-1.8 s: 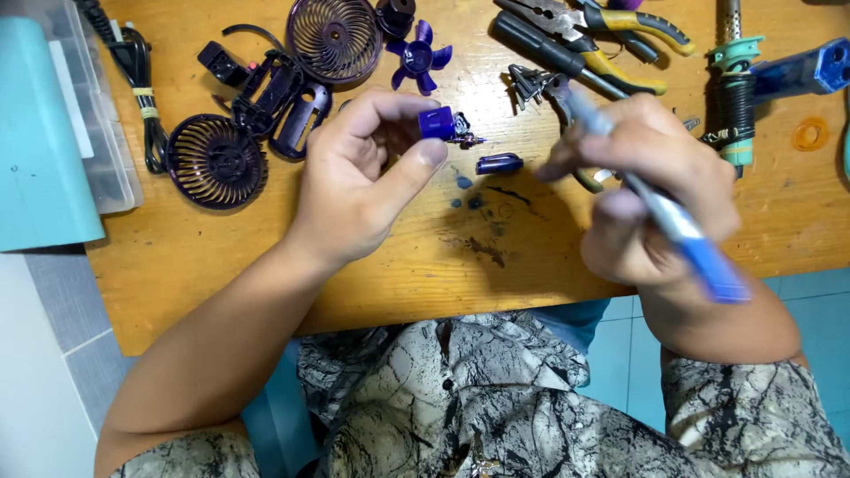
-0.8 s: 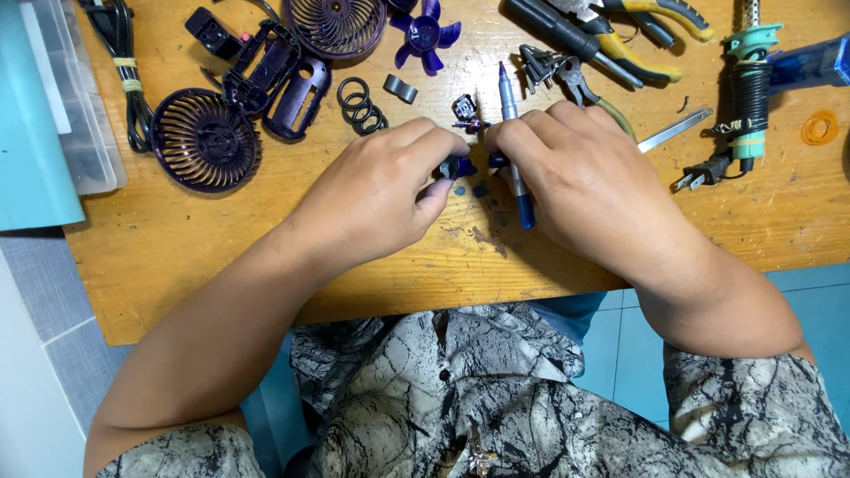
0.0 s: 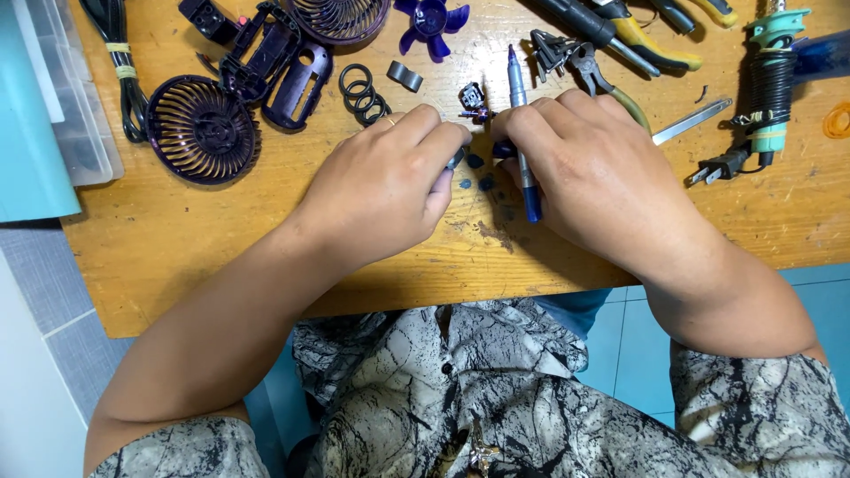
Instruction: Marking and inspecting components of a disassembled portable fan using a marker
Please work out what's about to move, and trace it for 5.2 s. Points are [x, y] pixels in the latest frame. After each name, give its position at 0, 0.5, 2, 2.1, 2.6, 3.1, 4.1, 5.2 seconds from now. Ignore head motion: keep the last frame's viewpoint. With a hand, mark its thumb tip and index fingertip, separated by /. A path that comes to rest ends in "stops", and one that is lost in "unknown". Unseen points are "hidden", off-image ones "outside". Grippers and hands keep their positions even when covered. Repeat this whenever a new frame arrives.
blue and silver marker: [523, 135] [523, 135] [633, 115] [637, 111] [650, 166] [678, 170] [707, 188] [685, 212]
small blue-inked metal motor housing: [456, 157] [457, 154] [471, 125] [468, 122] [472, 117] [482, 140] [488, 168] [489, 167]
left hand: [439, 172]/[452, 147] [449, 174]/[464, 131] [482, 159]/[478, 109] [481, 155]/[476, 108] [477, 154]/[485, 95] [486, 173]/[492, 115] [489, 193]/[499, 136] [488, 193]/[499, 134]
right hand: [533, 162]/[515, 136] [527, 159]/[513, 134] [557, 148]/[586, 105] [563, 138]/[589, 102] [601, 164]/[587, 107] [627, 167]/[604, 125] [639, 193]/[610, 158] [615, 221]/[585, 183]

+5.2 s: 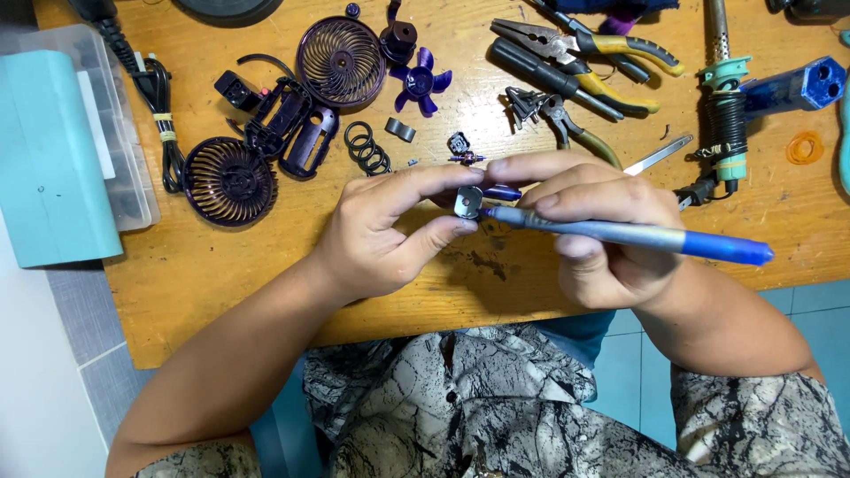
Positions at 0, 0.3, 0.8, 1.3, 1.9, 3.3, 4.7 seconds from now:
blue and silver marker: [627, 234] [628, 228] [626, 231] [629, 224] [628, 229] [620, 231] [601, 247]
right hand: [569, 243]/[545, 212] [575, 232]/[550, 202] [570, 241]/[547, 210] [578, 232]/[552, 203] [570, 236]/[546, 206] [561, 238]/[543, 209] [543, 245]/[534, 210]

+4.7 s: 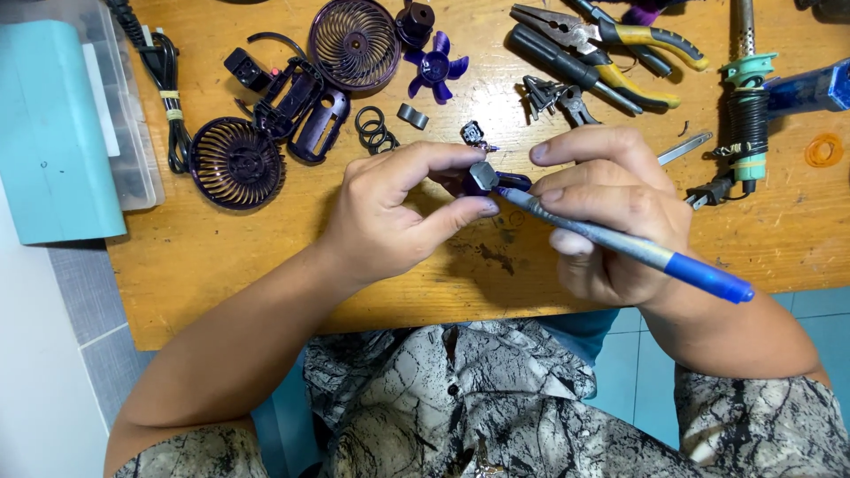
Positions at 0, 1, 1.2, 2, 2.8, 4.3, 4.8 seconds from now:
blue and silver marker: [624, 243] [649, 198] [637, 217] [637, 221] [636, 223] [626, 223] [636, 215]
left hand: [489, 207]/[477, 158] [495, 205]/[474, 161] [489, 200]/[472, 158] [489, 199]/[476, 158] [487, 197]/[479, 159] [491, 205]/[475, 176] [496, 205]/[480, 180]
right hand: [564, 239]/[555, 202] [595, 202]/[573, 179] [579, 220]/[561, 188] [580, 221]/[563, 187] [575, 223]/[560, 191] [565, 222]/[550, 190] [575, 216]/[560, 183]

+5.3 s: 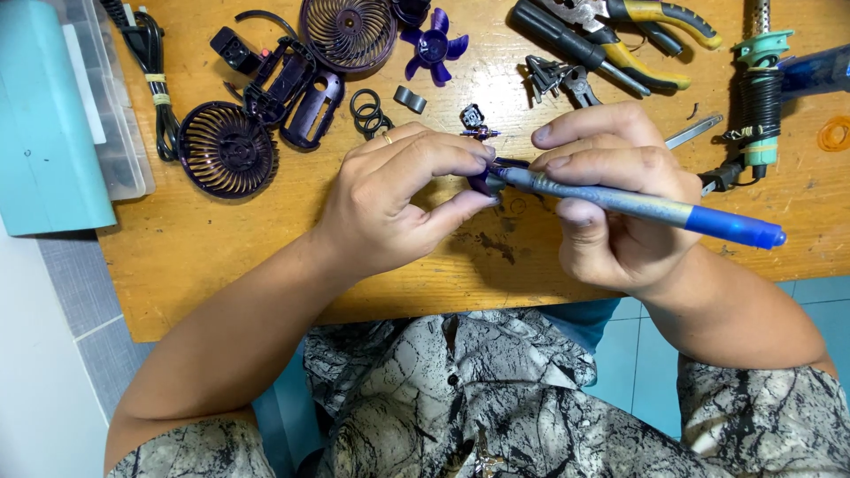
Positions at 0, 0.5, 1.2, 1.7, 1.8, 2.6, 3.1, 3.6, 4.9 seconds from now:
blue and silver marker: [637, 204] [649, 201] [681, 183] [644, 137] [602, 133] [513, 121] [581, 154] [622, 184] [645, 210]
small blue-inked metal motor housing: [486, 178] [488, 176] [481, 163] [469, 177] [462, 178] [465, 182] hidden hidden hidden
small motor rotor with copper windings: [479, 131] [479, 131] [479, 131] [479, 131] [479, 131] [485, 149] [488, 161] [495, 159] [485, 186]
left hand: [497, 193]/[477, 168] [499, 196]/[475, 165] [490, 185]/[475, 155] [456, 186]/[477, 166] [450, 184]/[476, 156] [456, 146]/[460, 124] [469, 158]/[516, 145] [467, 174]/[506, 152] [461, 201]/[498, 174]
right hand: [573, 205]/[560, 170] [586, 202]/[570, 164] [614, 179]/[599, 144] [593, 125]/[570, 92] [555, 113]/[542, 84] [491, 140]/[499, 127] [491, 180]/[523, 165] [578, 192]/[565, 142] [573, 217]/[543, 190]

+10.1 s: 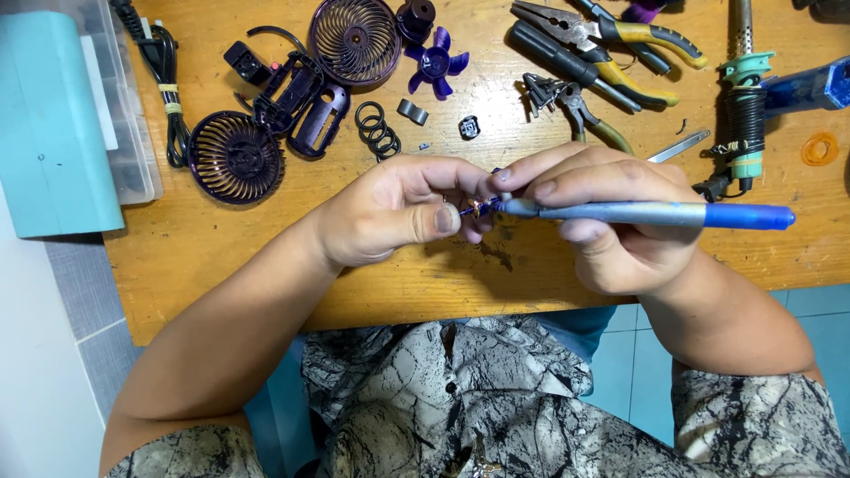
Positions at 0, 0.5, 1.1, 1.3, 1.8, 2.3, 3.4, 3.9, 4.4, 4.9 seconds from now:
blue and silver marker: [643, 212] [649, 211] [646, 220] [650, 219] [648, 223] [648, 219] [653, 226] [647, 224] [646, 224] [638, 230]
right hand: [568, 222]/[540, 198] [572, 218]/[548, 190] [571, 227]/[544, 202] [576, 228]/[550, 199] [575, 229]/[548, 200] [573, 230]/[544, 204] [579, 239]/[546, 213] [573, 236]/[544, 208] [577, 233]/[543, 207] [568, 239]/[540, 215]

